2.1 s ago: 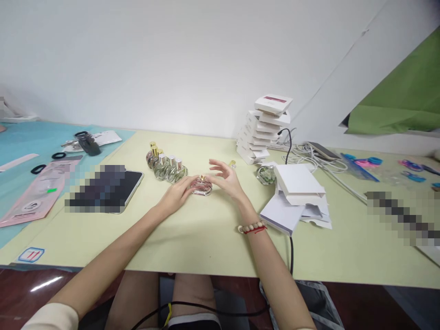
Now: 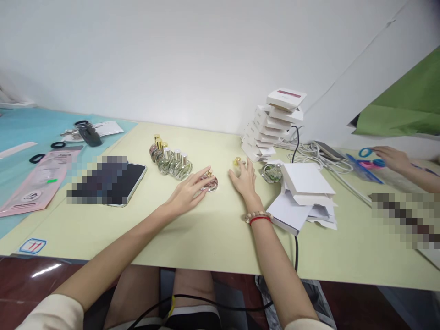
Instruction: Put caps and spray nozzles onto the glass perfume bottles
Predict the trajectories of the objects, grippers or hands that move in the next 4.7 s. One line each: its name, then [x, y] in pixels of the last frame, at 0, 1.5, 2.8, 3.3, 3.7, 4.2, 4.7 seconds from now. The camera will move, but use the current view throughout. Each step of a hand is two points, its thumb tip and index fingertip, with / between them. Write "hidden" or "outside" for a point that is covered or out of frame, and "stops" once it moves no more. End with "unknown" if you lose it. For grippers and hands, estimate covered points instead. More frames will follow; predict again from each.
pink glass perfume bottle: [210, 183] [209, 182] [211, 185] [209, 187] [211, 184] [207, 182] [194, 175]
gold bottle cap: [237, 163] [234, 161] [217, 169] [215, 173] [216, 175] [212, 171] [196, 165]
left hand: [205, 190]/[216, 179] [200, 188]/[210, 184] [204, 189]/[208, 176] [204, 189]/[206, 179] [204, 189]/[207, 177] [202, 186]/[202, 176] [196, 178]/[178, 154]
right hand: [231, 172]/[237, 162] [226, 171]/[234, 158] [217, 164]/[216, 163] [207, 175]/[207, 179] [202, 181]/[204, 166] [206, 171]/[202, 162] [199, 179]/[198, 164]

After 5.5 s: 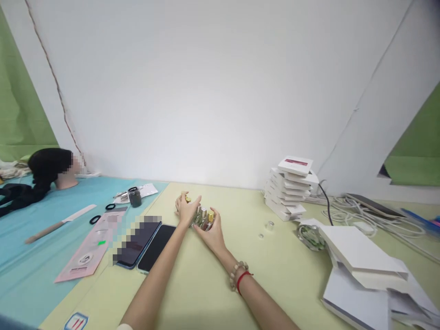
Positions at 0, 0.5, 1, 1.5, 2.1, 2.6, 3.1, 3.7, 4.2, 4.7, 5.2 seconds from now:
pink glass perfume bottle: [208, 225] [199, 212] [204, 216] stops
gold bottle cap: [211, 215] [202, 205] stops
green glass perfume bottle: [311, 237] [311, 237] [311, 237] [309, 239] [292, 236] [251, 231] [236, 237] [240, 240] stops
small silver spray nozzle: [261, 236] [261, 236] [261, 236] [261, 236] [261, 236] hidden hidden [258, 229] [242, 229] stops
bunch of capped perfume bottles: [196, 214] [190, 204] stops
left hand: [199, 198]/[189, 193] [191, 189]/[183, 184] [230, 231]/[227, 215] [234, 240]/[235, 227] [234, 240]/[237, 229] [235, 240]/[234, 226] [232, 237]/[229, 223] [241, 239]/[238, 231] stops
right hand: [198, 227]/[212, 209] [188, 216]/[207, 198] [209, 243]/[214, 219] [294, 232]/[305, 219] [290, 237]/[293, 224] [250, 228]/[251, 218] [242, 254]/[242, 226] [253, 225]/[247, 219] [244, 234]/[239, 226] [241, 233]/[241, 216] [241, 233]/[241, 216]

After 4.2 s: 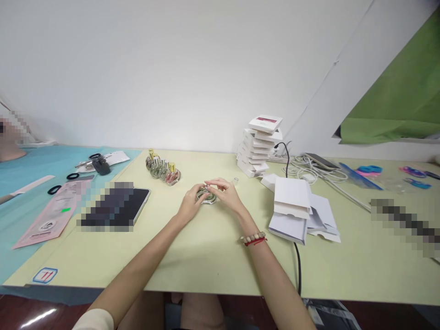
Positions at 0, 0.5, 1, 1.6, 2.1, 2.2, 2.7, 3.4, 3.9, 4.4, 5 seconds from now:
silver bottle cap: [236, 181] [236, 181] [236, 181] [233, 183] [226, 180] [223, 179] [217, 176] [218, 176] [216, 176] [224, 181] [215, 178]
small silver spray nozzle: [208, 185] [209, 185] [209, 186] [208, 185] [209, 187] [209, 187] [209, 186] [208, 185] [200, 187] [193, 189] [192, 177]
left hand: [208, 194]/[207, 187] [208, 195]/[208, 189] [208, 195]/[207, 188] [209, 197]/[209, 183] [206, 191]/[209, 185] [206, 191]/[209, 186] [207, 191]/[206, 179] [212, 198]/[214, 189] [214, 199]/[215, 188] [193, 190]/[192, 191] [193, 182]/[193, 177]
right hand: [209, 188]/[206, 183] [207, 188]/[210, 175] [207, 188]/[210, 174] [232, 187]/[229, 180] [227, 181]/[225, 176] [226, 178]/[226, 173] [221, 177]/[219, 170] [221, 176]/[219, 170] [220, 177]/[218, 171] [223, 181]/[224, 176] [216, 179]/[213, 175]

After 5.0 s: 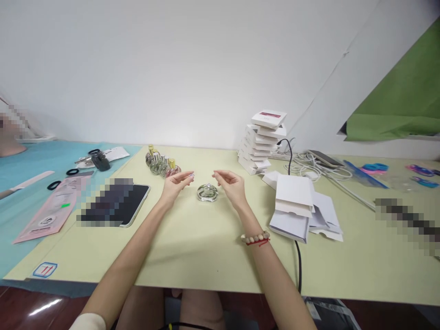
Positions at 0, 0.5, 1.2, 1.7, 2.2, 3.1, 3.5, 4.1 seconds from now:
silver bottle cap: [216, 175] [203, 182] [203, 179] [210, 181] stops
small silver spray nozzle: [192, 173] [200, 182] [200, 179] hidden hidden hidden hidden hidden
left hand: [193, 178]/[193, 173] [200, 180]/[202, 190] [199, 178]/[206, 188] [195, 178]/[199, 185] [195, 179]/[200, 184] [205, 189]/[204, 179] [205, 189]/[204, 180] [209, 193]/[211, 179]
right hand: [216, 175]/[214, 172] [202, 185]/[200, 180] [203, 184]/[201, 176] [210, 184]/[210, 180] [210, 188]/[210, 175] [210, 185]/[209, 177] [208, 187]/[211, 171] [222, 186]/[222, 180]

